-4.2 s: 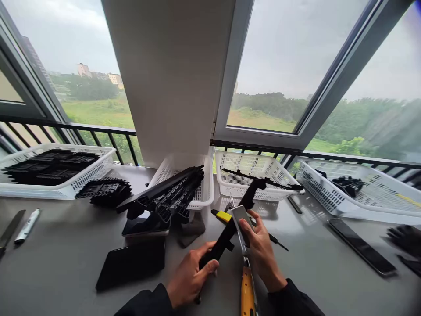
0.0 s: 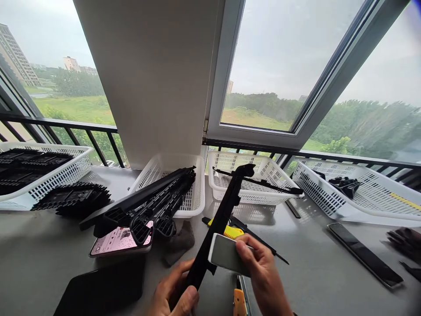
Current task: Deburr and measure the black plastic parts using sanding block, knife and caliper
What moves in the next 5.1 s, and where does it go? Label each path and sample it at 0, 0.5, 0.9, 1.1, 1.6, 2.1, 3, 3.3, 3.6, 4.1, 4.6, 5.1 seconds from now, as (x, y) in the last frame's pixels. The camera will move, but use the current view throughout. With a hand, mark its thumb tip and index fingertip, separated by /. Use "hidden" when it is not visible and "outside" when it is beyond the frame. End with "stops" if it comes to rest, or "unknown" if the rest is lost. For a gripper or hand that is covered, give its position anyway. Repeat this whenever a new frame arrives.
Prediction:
long black plastic part with curved end: hidden hidden hidden (202, 243) (197, 243) (186, 240) (207, 259) (213, 265) (204, 279) (197, 281) (193, 279) (192, 296)
gray rectangular sanding block: (230, 254) (203, 280) (205, 282) (209, 273) (231, 249) (201, 296) (210, 276) (237, 245) (221, 260) (214, 258) (217, 257) (204, 272)
right hand: (235, 243)/(235, 261) (212, 261)/(215, 274) (210, 263)/(215, 278) (216, 257)/(218, 273) (233, 243)/(233, 259) (206, 274)/(210, 288) (215, 263)/(218, 278) (240, 238)/(239, 254) (227, 247)/(228, 261) (215, 265)/(212, 247) (218, 263)/(215, 250) (215, 266)/(214, 253)

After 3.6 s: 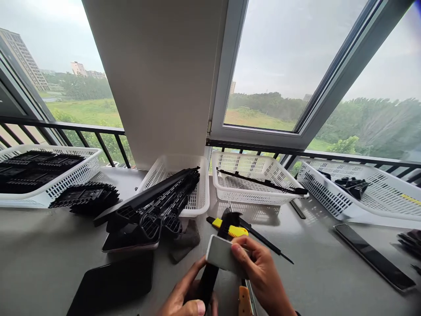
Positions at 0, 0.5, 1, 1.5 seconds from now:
long black plastic part with curved end: (210, 273) (204, 275) (199, 273) (199, 289)
gray rectangular sanding block: (227, 255) (220, 253) (222, 252) (211, 266)
left hand: (199, 308)/(212, 257) (194, 290)/(202, 251) (192, 285)/(200, 247) (194, 286)/(199, 250)
right hand: (232, 242)/(233, 257) (220, 259)/(218, 243) (224, 257)/(221, 246) (221, 260)/(219, 249)

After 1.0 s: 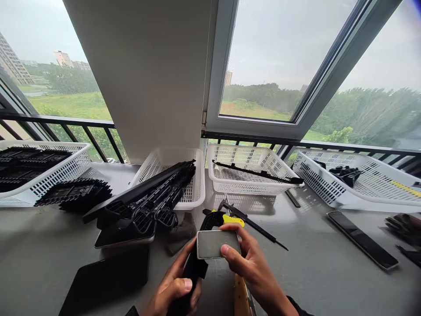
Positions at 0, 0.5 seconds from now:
long black plastic part with curved end: (195, 265) (195, 280)
gray rectangular sanding block: (218, 244) (206, 258)

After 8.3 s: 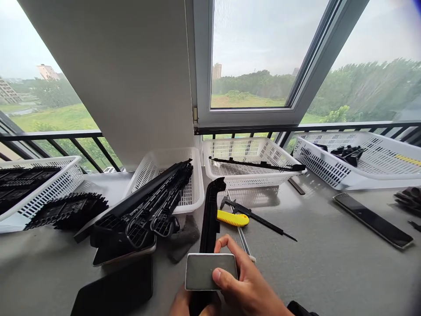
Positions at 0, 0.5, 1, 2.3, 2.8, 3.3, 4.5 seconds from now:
long black plastic part with curved end: hidden hidden (217, 227) hidden hidden hidden (196, 216)
gray rectangular sanding block: (210, 272) (210, 281) (219, 249) (225, 240) (226, 241) (220, 245) (217, 254)
right hand: (214, 270)/(218, 260) (214, 282)/(204, 258) (222, 247)/(216, 243) (226, 243)/(233, 254) (230, 239)/(237, 251) (225, 240)/(236, 251) (221, 253)/(230, 263)

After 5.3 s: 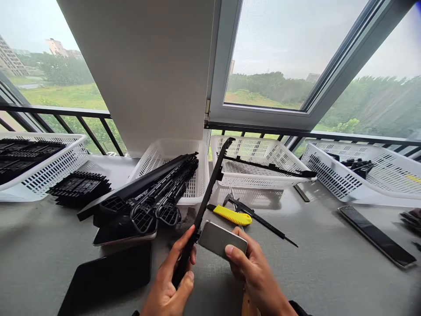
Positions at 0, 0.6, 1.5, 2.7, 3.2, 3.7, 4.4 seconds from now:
long black plastic part with curved end: (201, 212) (201, 217) (198, 214) (211, 215) (214, 214) (217, 215) (213, 219)
gray rectangular sanding block: (222, 241) (223, 242) (218, 251) (216, 249) (222, 250) (221, 245) (231, 231)
left hand: (190, 263)/(189, 231) (193, 263)/(191, 230) (189, 260)/(190, 228) (204, 263)/(209, 245) (194, 256)/(206, 237) (199, 260)/(210, 242) (205, 271)/(207, 238)
right hand: (225, 245)/(230, 256) (225, 248)/(230, 257) (223, 249)/(229, 259) (223, 244)/(230, 253) (226, 247)/(235, 257) (228, 243)/(235, 252) (232, 235)/(233, 241)

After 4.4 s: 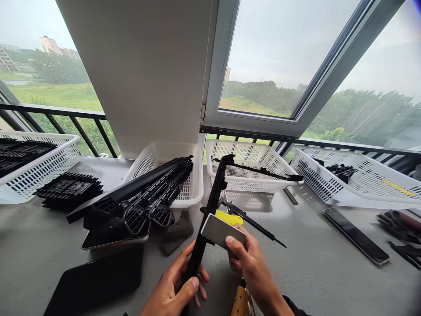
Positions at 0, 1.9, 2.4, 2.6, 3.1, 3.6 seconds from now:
long black plastic part with curved end: (206, 221) hidden hidden (207, 268) (195, 256) (171, 245)
gray rectangular sanding block: (223, 233) (208, 258) (214, 245) (223, 236) (221, 224) (198, 246)
right hand: (223, 236)/(225, 242) (212, 250)/(210, 266) (225, 237)/(223, 250) (227, 234)/(226, 250) (232, 228)/(229, 245) (241, 220)/(252, 242)

